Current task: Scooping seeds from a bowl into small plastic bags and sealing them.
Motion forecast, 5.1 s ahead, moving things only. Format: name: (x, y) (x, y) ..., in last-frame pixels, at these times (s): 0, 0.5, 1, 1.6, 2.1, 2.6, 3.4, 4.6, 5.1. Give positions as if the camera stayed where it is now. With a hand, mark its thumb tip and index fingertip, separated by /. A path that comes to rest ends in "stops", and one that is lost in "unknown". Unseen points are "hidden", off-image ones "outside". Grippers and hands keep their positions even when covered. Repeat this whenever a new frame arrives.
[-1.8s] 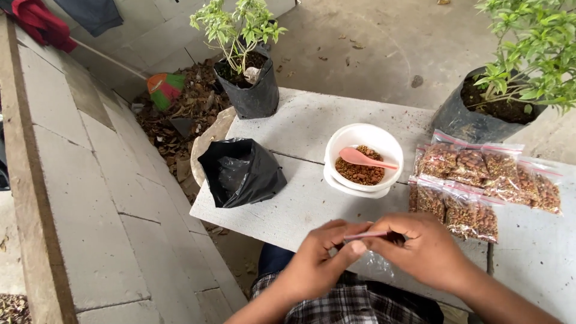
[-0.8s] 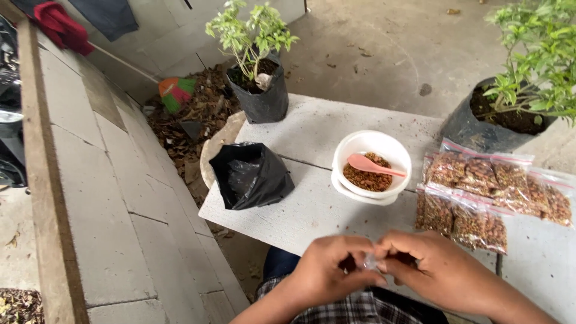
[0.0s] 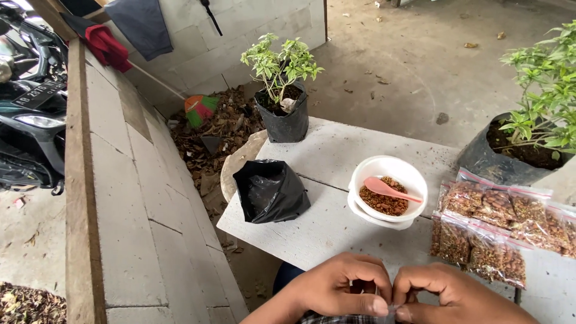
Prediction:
small clear zip bag: (389, 312) (380, 290) (377, 312) (359, 239) (351, 224) (349, 227) (352, 229) (333, 199) (300, 198)
pink plastic spoon: (388, 190) (388, 190) (388, 190) (388, 190) (386, 187) (396, 173) (382, 203) (407, 198) (430, 208)
left hand: (385, 308)/(386, 305) (379, 291)/(380, 266) (382, 301)/(371, 295) (369, 253)/(366, 231) (360, 237)/(351, 215) (358, 239)/(352, 216) (364, 239)/(353, 212) (340, 196)/(338, 189) (302, 175)/(304, 174)
right hand: (392, 311)/(403, 315) (390, 285)/(391, 288) (386, 301)/(393, 305) (422, 247)/(409, 229) (392, 195)/(405, 197) (408, 181)/(421, 188) (392, 203)/(400, 216) (421, 201)/(427, 221) (451, 212)/(441, 221)

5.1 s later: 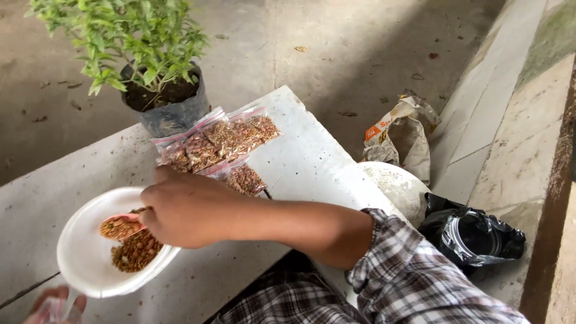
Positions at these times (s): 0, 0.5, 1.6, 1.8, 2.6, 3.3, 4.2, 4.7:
small clear zip bag: (56, 312) outside (110, 315) (104, 310) (107, 312) (118, 308) (115, 316) (108, 316)
pink plastic spoon: (128, 224) (116, 238) (101, 248) (101, 246) (104, 246) (118, 276) (99, 313) outside
left hand: (21, 292)/(26, 285) (125, 322)/(119, 310) (130, 315)/(119, 306) (130, 310)/(115, 303) (121, 311)/(110, 293) (132, 309)/(123, 288) (143, 307)/(123, 299) (132, 313)/(117, 294)
right hand: (140, 213)/(157, 218) (130, 221)/(164, 222) (125, 223)/(140, 227) (125, 224)/(141, 229) (127, 226)/(150, 232) (149, 242)/(169, 252) (136, 283)/(155, 276) (108, 310)/(104, 303)

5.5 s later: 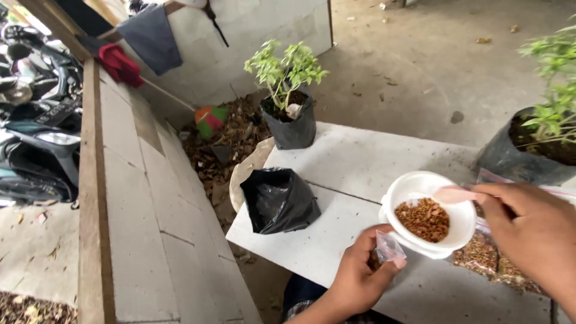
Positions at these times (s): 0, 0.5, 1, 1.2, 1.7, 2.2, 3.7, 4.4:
pink plastic spoon: (460, 194) (447, 216) (440, 224) (440, 218) (442, 219) (446, 219) (421, 243) (435, 211)
left hand: (399, 261)/(391, 230) (392, 254)/(384, 218) (399, 257)/(386, 236) (397, 255)/(392, 237) (402, 259)/(394, 237) (403, 258)/(400, 241) (407, 265)/(401, 247) (387, 260)/(389, 251)
right hand: (479, 196)/(474, 186) (467, 223)/(459, 214) (463, 219)/(453, 223) (467, 216)/(455, 215) (470, 213)/(459, 214) (476, 214)/(467, 213) (453, 254)/(443, 242) (454, 223)/(445, 213)

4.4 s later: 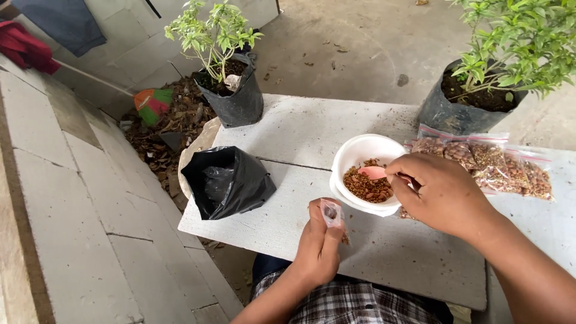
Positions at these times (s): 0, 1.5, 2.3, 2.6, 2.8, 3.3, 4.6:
small clear zip bag: (333, 218) (342, 217) (345, 219) stops
pink plastic spoon: (379, 172) (389, 177) (381, 195) (377, 203) (376, 206) (371, 205) (371, 185)
left hand: (337, 225)/(339, 216) (350, 221)/(344, 205) (353, 222)/(348, 208) (356, 225)/(349, 209) stops
right hand: (396, 181)/(388, 172) (413, 169)/(403, 166) (406, 182)/(396, 178) (399, 194)/(388, 186) (395, 203)/(382, 193) (392, 207)/(380, 197) (388, 195)/(375, 188)

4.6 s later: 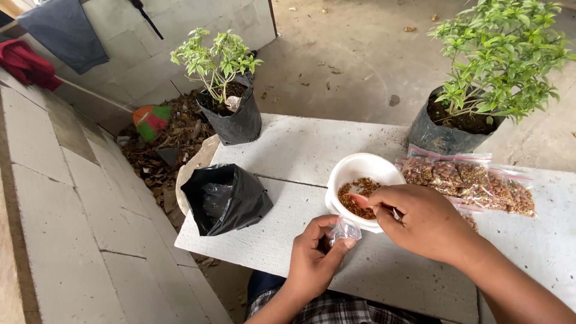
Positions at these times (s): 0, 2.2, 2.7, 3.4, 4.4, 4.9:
pink plastic spoon: (364, 201) (387, 183) (386, 180) (373, 189) (377, 224) (385, 225)
right hand: (380, 211)/(368, 204) (408, 171)/(396, 171) (409, 171)/(397, 168) (403, 180)/(390, 177) (400, 209)/(391, 213) (411, 216)/(399, 210)

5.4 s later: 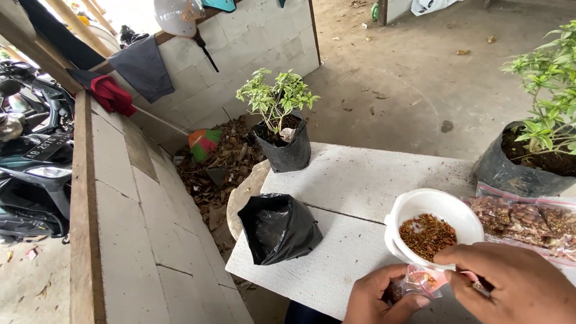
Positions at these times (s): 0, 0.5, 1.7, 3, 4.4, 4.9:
small clear zip bag: (414, 284) (406, 283) (408, 277) (403, 275) stops
pink plastic spoon: (439, 278) (428, 271) (426, 230) (437, 242) (448, 217) (434, 227)
left hand: (429, 298)/(421, 269) (422, 295)/(413, 267) (418, 288)/(412, 260) (409, 284)/(406, 263) (409, 284)/(401, 258) (410, 284)/(402, 258)
right hand: (456, 276)/(437, 260) (458, 271)/(440, 264) (451, 245)/(444, 238) (478, 235)/(464, 232) (474, 231)/(464, 229) (455, 239)/(448, 237)

